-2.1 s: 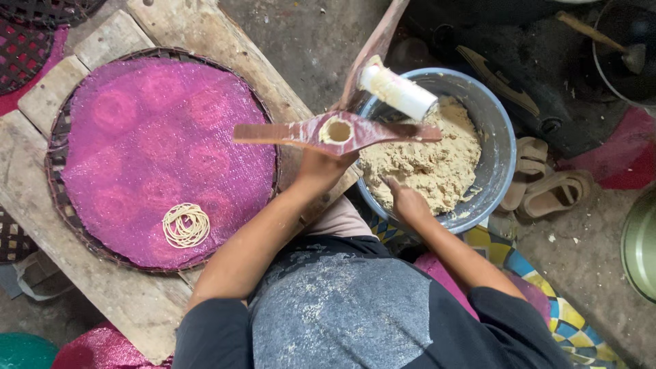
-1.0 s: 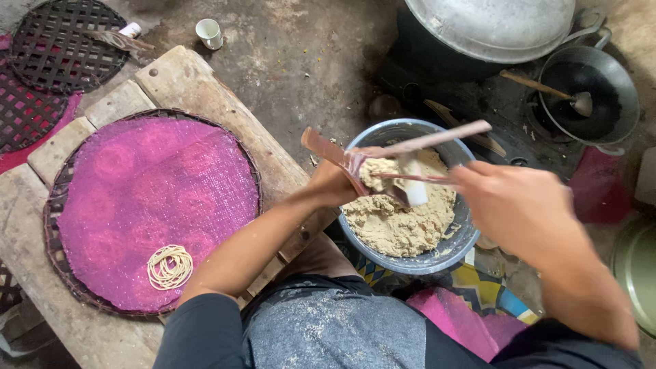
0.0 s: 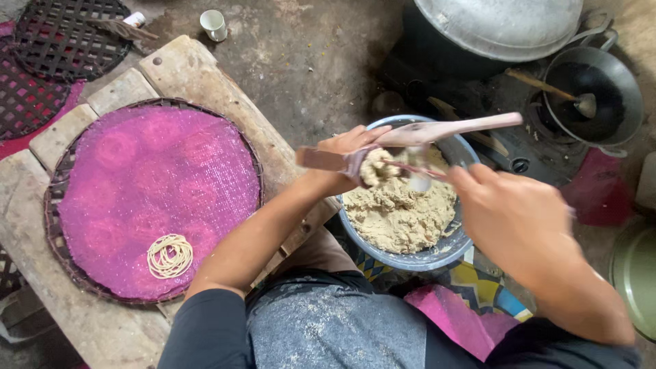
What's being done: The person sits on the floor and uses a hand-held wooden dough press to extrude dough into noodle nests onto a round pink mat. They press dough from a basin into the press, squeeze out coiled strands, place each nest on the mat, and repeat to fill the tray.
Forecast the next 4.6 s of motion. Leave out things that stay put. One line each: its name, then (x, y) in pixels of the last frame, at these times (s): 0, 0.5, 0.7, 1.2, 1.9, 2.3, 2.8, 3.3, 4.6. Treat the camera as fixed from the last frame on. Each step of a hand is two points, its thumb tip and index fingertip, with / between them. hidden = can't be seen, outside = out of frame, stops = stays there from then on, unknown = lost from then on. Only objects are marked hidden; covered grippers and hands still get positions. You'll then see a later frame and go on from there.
wooden dough press: (371, 159) (384, 131) (383, 124) (368, 106) (283, 218) (307, 211) (262, 209) (271, 130) (124, 209)
wooden-handled dough spoon: (418, 171) (424, 149) (393, 169) (394, 171) (376, 220) stops
round woven tray lined with pink mat: (155, 201) (155, 201) (155, 201) (155, 201) (155, 201) (155, 201) (155, 201) (145, 176) (152, 175)
left hand: (379, 170)/(382, 127) (392, 149)/(387, 103) (385, 130)/(379, 88) (367, 121)/(345, 84) (290, 243)/(279, 219) (308, 235)/(309, 224) (262, 245)/(267, 217) (102, 246)/(30, 253) outside
right hand: (472, 196)/(464, 185) (439, 175)/(437, 150) (400, 204)/(404, 176) (409, 203)/(411, 180) (329, 208)/(298, 157) (369, 173)/(358, 120) (360, 136)/(353, 129) (297, 211)/(277, 185) (173, 179)/(231, 198)

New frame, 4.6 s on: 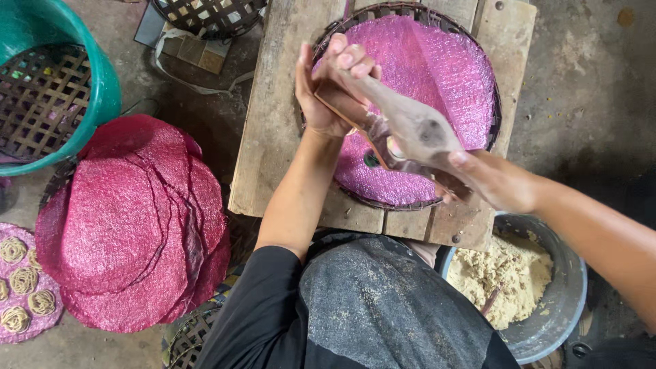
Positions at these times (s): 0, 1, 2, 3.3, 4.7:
wooden dough press: (405, 133) (413, 119) (457, 160) (462, 147) (441, 100)
left hand: (302, 45)/(333, 55) (327, 35)/(375, 35) (378, 63)/(410, 87) (419, 121)/(427, 132) (356, 19)/(382, 46)
right hand: (458, 153)/(442, 193) (460, 147)/(445, 168) (497, 180)/(476, 212) (504, 181)/(484, 176) (475, 110)/(486, 146)

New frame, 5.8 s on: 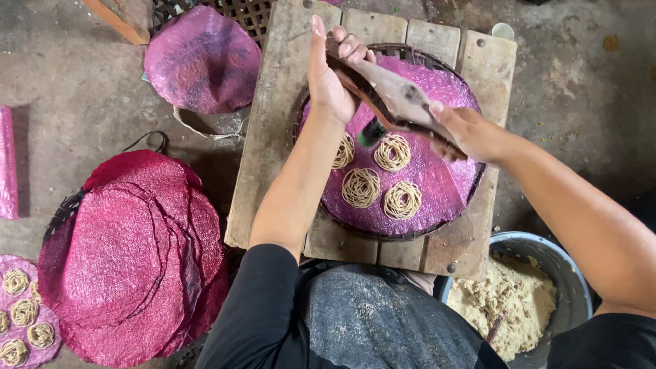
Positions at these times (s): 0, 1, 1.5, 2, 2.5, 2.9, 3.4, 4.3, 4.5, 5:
wooden dough press: (395, 100) (400, 77) (422, 65) (512, 101) (590, 197) (503, 226) outside (489, 308) (458, 250) (423, 192)
wooden-handled dough spoon: (495, 328) (495, 328) (495, 328) (495, 328) (495, 328) (495, 328) (495, 328) (495, 328) (482, 351) (512, 319)
round woven tray lined with pink mat: (390, 141) (390, 141) (390, 141) (390, 141) (389, 148) (381, 172) stops
left hand: (308, 18)/(337, 35) (319, 17)/(343, 32) (362, 61)/(374, 83) (295, 115)/(285, 84) (300, 136)/(300, 105) (463, 189)/(480, 170) outside (455, 321)/(463, 318) (445, 273)/(441, 270) (411, 226)/(421, 220)
right hand: (435, 108)/(429, 145) (439, 85)/(451, 113) (456, 86)/(448, 108) (551, 143)/(504, 161) (586, 256)/(529, 234) (495, 270)/(495, 264) outside outside (485, 354)/(490, 365) (516, 334)/(511, 316)

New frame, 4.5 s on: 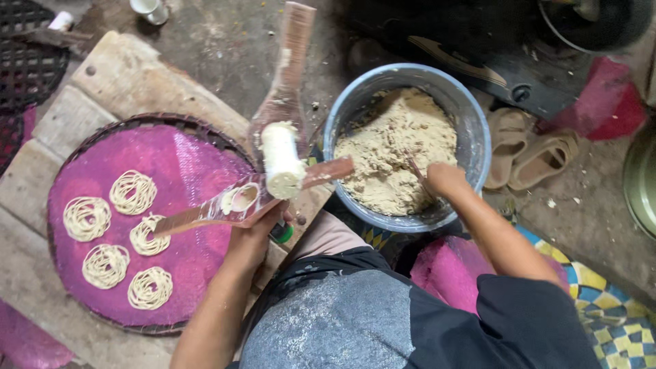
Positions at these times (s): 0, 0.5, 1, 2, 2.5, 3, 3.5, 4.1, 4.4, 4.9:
wooden dough press: (266, 179) (174, 196) (179, 199) (333, 129) (331, 123) (339, 120) (326, 94) (342, 72) (286, 62) (183, 226)
wooden-handled dough spoon: (418, 172) (398, 132) (365, 155) (382, 146) (396, 141) (404, 136) (388, 104) (386, 118) (408, 149) (369, 174)
left hand: (279, 205)/(282, 203) (207, 224)/(210, 207) (212, 224)/(214, 209) (343, 153)/(340, 133) (358, 148)/(356, 114) (357, 137)/(352, 109) (340, 102)/(318, 69) (353, 99)/(306, 32) (300, 102)/(296, 90) (220, 237)/(212, 213)
right hand: (418, 174)/(431, 173) (410, 139)/(397, 131) (371, 159)/(359, 150) (452, 146)/(439, 137) (486, 159)/(464, 140) (484, 156)/(470, 141) (433, 130)/(423, 114) (398, 152)/(390, 128) (401, 158)/(403, 132) (203, 212)/(127, 136)

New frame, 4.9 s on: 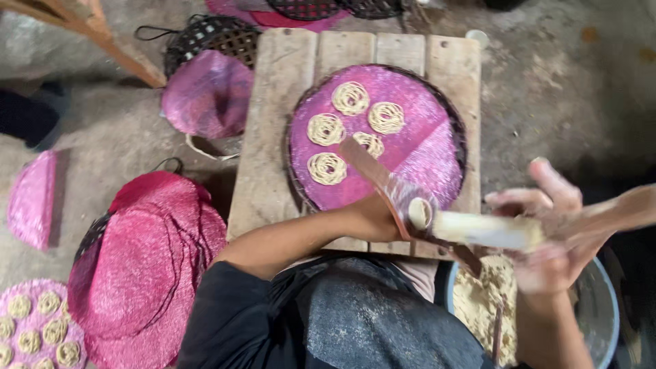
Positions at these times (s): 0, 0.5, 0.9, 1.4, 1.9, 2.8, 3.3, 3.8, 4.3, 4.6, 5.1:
wooden dough press: (451, 220) (417, 211) (469, 164) (491, 154) (464, 139) (365, 152) (349, 148) (351, 139) (357, 124) (386, 129) (387, 177)
left hand: (423, 238)/(436, 221) (390, 232)/(397, 221) (298, 173)/(272, 142) (310, 143)/(317, 122) (348, 214)/(336, 166) (258, 109)/(290, 85) (264, 107)/(282, 103) (263, 104)/(284, 98) (318, 134)/(336, 131) (306, 153)/(307, 131) (293, 117)/(321, 126)
right hand: (553, 260)/(584, 187) (437, 244)/(466, 161) (434, 249)/(427, 201) (444, 224)/(447, 176) (435, 217)/(426, 179) (424, 163)/(416, 177) (390, 162)/(410, 194) (387, 151)/(411, 186) (396, 145)/(391, 158) (424, 149)/(402, 160) (428, 195)/(434, 221)

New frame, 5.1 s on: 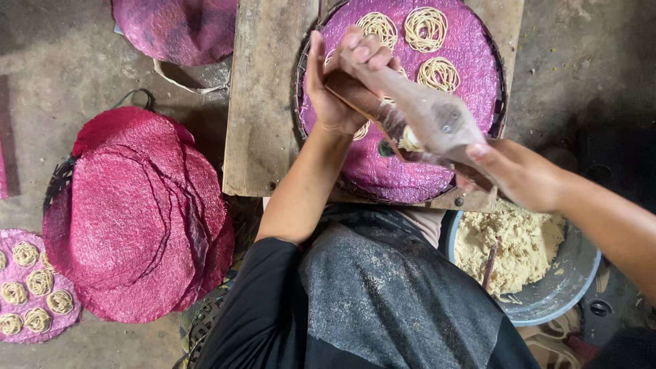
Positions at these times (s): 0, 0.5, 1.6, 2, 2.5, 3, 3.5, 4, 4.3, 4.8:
wooden dough press: (422, 121) (415, 121) (478, 106) (526, 130) (533, 127) (460, 98) (453, 94) (476, 83) (498, 74) (621, 129)
left hand: (309, 35)/(348, 50) (299, 37)/(342, 52) (358, 155)/(379, 130) (400, 139)/(413, 113) (414, 128)/(432, 110) (366, 5)/(397, 29) outside/(393, 28) (404, 15)/(448, 37) (428, 90)/(434, 67) (306, 153)/(284, 119)
right hand: (467, 144)/(462, 172) (461, 148)/(461, 183) (528, 158)/(485, 146) (574, 195)/(504, 171) (563, 175)/(511, 158) (494, 123)/(488, 159) (491, 118)/(493, 159) (517, 110)/(498, 117) (529, 112)/(508, 109) (642, 197)/(563, 169)

